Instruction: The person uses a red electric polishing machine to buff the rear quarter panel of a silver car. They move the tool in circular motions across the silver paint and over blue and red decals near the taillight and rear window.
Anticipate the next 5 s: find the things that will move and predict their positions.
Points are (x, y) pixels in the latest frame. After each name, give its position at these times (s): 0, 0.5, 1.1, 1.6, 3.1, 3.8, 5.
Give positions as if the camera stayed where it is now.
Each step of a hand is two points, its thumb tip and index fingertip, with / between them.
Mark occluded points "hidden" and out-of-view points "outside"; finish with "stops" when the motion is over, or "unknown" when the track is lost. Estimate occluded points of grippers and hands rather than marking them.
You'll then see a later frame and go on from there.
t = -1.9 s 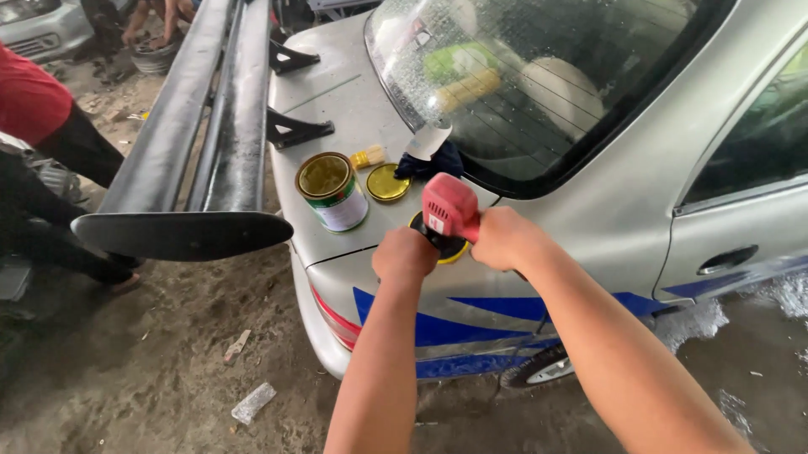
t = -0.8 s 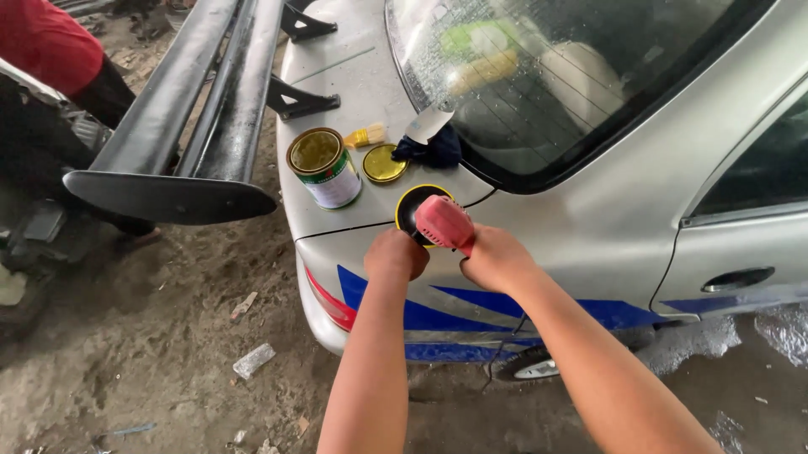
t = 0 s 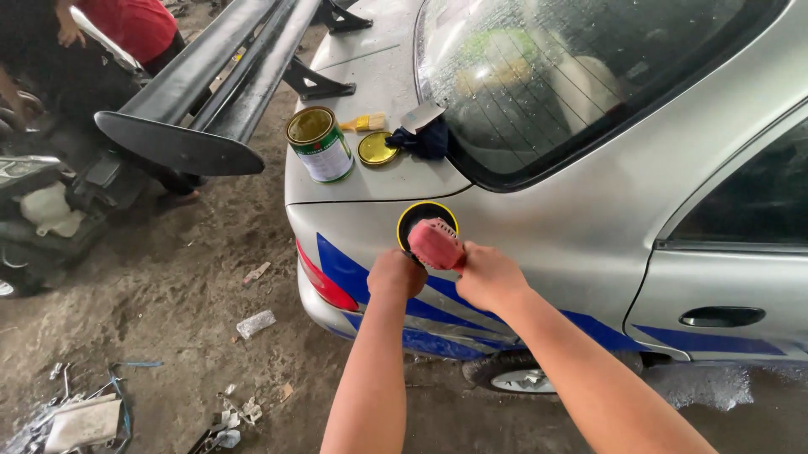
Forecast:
red electric polisher: (433, 240) (430, 264) (442, 275) (397, 274) (441, 260) (374, 268) (358, 204)
left hand: (409, 268)/(412, 277) (427, 292)/(432, 288) (417, 297)/(401, 297) (375, 299)/(362, 304) (404, 275)/(399, 268) (346, 288)/(343, 274) (341, 228)/(323, 252)
right hand: (474, 282)/(464, 266) (478, 291)/(465, 287) (459, 318)/(460, 316) (390, 307)/(412, 294) (440, 293)/(482, 288) (377, 307)/(392, 272) (355, 231)/(384, 214)

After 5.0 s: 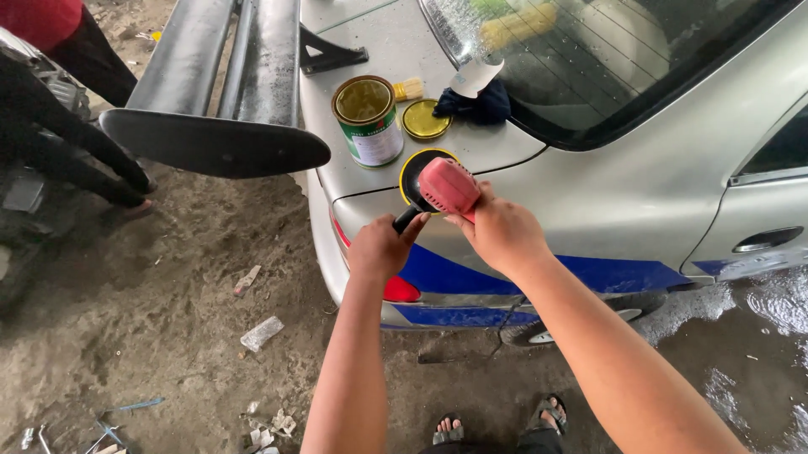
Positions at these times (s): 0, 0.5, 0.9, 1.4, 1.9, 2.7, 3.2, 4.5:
red electric polisher: (442, 185) (452, 214) (465, 250) (452, 207) (439, 160) (446, 203) (445, 246) (403, 193)
left hand: (427, 214)/(400, 245) (436, 243)/(413, 270) (451, 279)/(424, 292) (434, 237)/(406, 260) (424, 205)/(403, 206) (419, 245)/(417, 249) (426, 283)/(421, 290) (383, 234)/(375, 236)
right hand: (452, 215)/(475, 192) (463, 246)/(485, 221) (482, 280)/(496, 266) (463, 242)/(484, 223) (464, 196)/(472, 180) (490, 237)/(487, 227) (491, 281)/(490, 272) (442, 222)/(441, 212)

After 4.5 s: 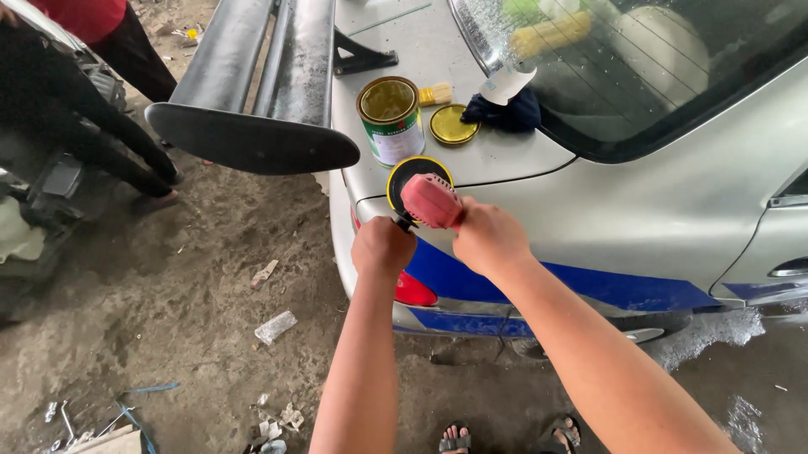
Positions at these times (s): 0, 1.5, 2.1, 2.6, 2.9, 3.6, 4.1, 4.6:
red electric polisher: (428, 198) (511, 158) (514, 162) (534, 191) (560, 222) (568, 209) (579, 161) (593, 192)
left hand: (406, 237)/(397, 239) (470, 191)/(466, 201) (479, 195)/(471, 198) (502, 228)/(498, 234) (527, 257)/(526, 264) (525, 241)/(528, 254) (539, 199)/(532, 206) (552, 226)/(551, 235)
right hand: (467, 229)/(466, 218) (541, 204)/(539, 200) (550, 209)/(541, 203) (577, 232)/(570, 219) (619, 265)/(594, 243) (630, 257)/(600, 239) (643, 207)/(630, 205) (662, 242)/(628, 230)

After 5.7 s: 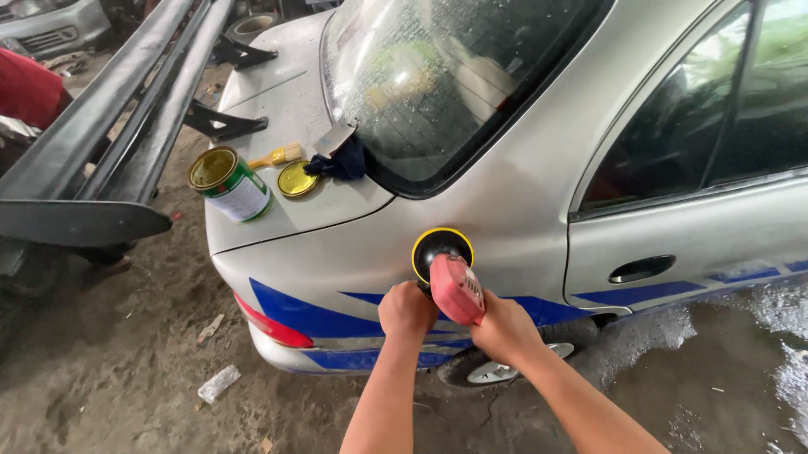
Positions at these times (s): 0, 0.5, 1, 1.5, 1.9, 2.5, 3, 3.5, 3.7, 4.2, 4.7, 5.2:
red electric polisher: (452, 280) (504, 165) (499, 171) (495, 220) (489, 275) (520, 259) (571, 176) (538, 251) (521, 288) (525, 251) (560, 138) (636, 52)
left hand: (423, 298)/(426, 309) (462, 191)/(463, 201) (464, 194)/(463, 202) (460, 239)/(458, 250) (456, 293)/(455, 305) (476, 271)/(476, 278) (515, 184)/(509, 189) (499, 261)/(493, 266) (485, 299)/(480, 307) (482, 254)/(478, 261) (503, 145)/(497, 148) (570, 64)/(559, 69)
right hand: (478, 320)/(476, 310) (534, 212)/(533, 207) (527, 217)/(525, 212) (524, 261)/(515, 252) (509, 316)/(508, 305) (536, 313)/(535, 323) (582, 239)/(591, 241) (549, 306)/(545, 308) (533, 338)/(527, 327) (531, 304)/(527, 310) (569, 200)/(566, 202) (643, 114)/(636, 118)

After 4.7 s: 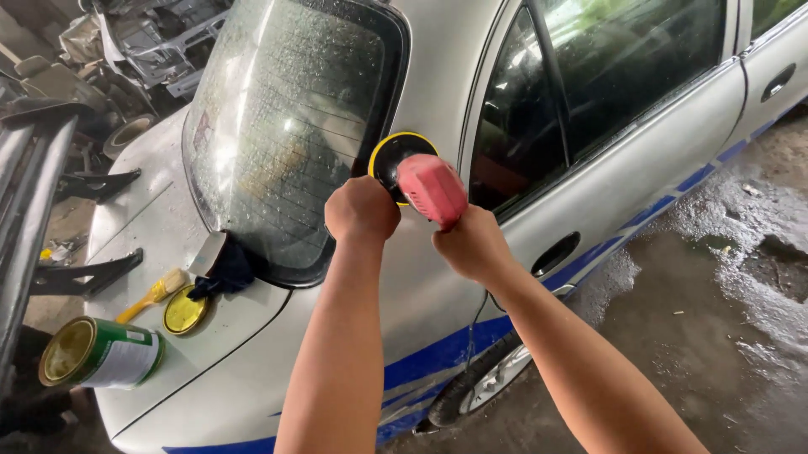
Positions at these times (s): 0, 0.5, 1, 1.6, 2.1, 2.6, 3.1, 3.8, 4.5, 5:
red electric polisher: (423, 184) (453, 87) (459, 53) (475, 89) (485, 143) (462, 210) (438, 266) (409, 153) (450, 61) (471, 40)
left hand: (376, 208)/(373, 211) (402, 115)/(398, 120) (408, 90)/(401, 92) (431, 121)/(422, 122) (443, 170)/(433, 168) (427, 236)/(418, 235) (405, 293)/(401, 293) (381, 189)/(369, 194) (403, 99)/(397, 107) (416, 68)/(408, 74)
right hand: (453, 241)/(453, 242) (482, 141)/(479, 144) (485, 109)/(481, 118) (495, 141)/(499, 148) (506, 199)/(512, 207) (496, 258)/(492, 259) (477, 314)/(467, 313) (449, 198)/(448, 202) (480, 115)/(480, 127) (486, 99)/(490, 111)

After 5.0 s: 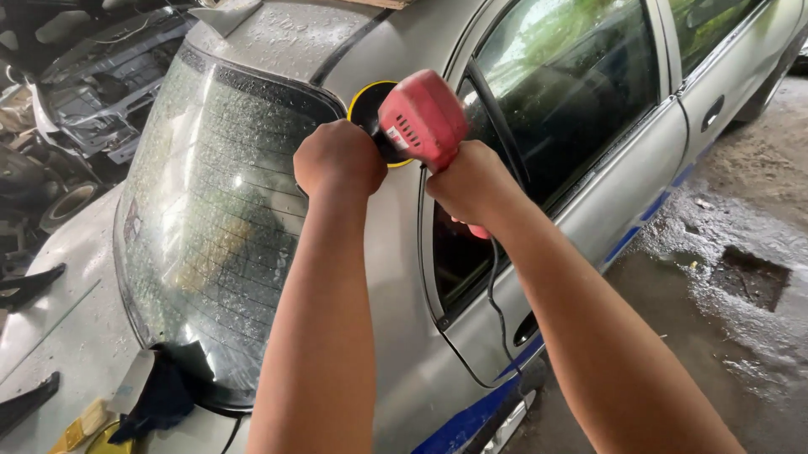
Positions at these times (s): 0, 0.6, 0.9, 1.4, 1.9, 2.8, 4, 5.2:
red electric polisher: (413, 121) (459, 181) (468, 232) (456, 328) (423, 416) outside outside outside
left hand: (357, 153)/(350, 158) (412, 207)/(402, 209) (429, 259)/(414, 258) (417, 363)/(411, 357) (389, 452)/outside outside outside outside
right hand: (437, 183)/(444, 195) (477, 235)/(485, 245) (496, 290)/(498, 298) (495, 395)/(495, 396) outside outside outside outside

